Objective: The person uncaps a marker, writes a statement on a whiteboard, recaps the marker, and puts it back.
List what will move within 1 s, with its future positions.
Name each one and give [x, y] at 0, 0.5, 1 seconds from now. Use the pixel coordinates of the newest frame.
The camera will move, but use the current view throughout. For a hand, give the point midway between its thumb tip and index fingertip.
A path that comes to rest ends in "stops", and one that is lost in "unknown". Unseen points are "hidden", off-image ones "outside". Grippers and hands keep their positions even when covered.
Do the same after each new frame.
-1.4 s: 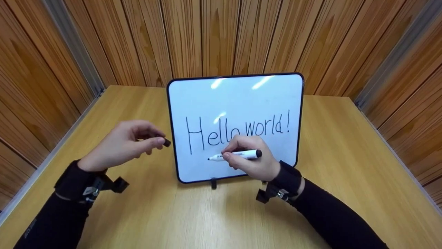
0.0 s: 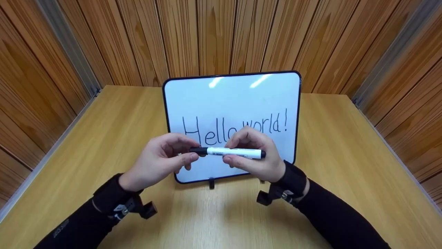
white whiteboard marker: [233, 152] [237, 144] [238, 140]
black marker cap: [198, 151] [203, 144] [207, 139]
left hand: [200, 153] [206, 147] [212, 142]
right hand: [232, 155] [236, 148] [236, 143]

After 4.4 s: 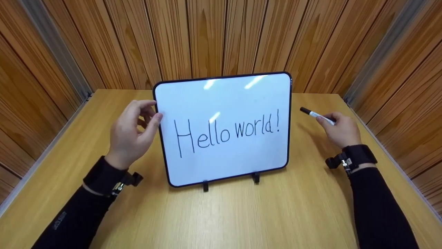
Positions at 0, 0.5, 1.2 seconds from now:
white whiteboard marker: [323, 119] [317, 128] hidden
black marker cap: [305, 111] [301, 123] hidden
right hand: [322, 119] [317, 129] unknown

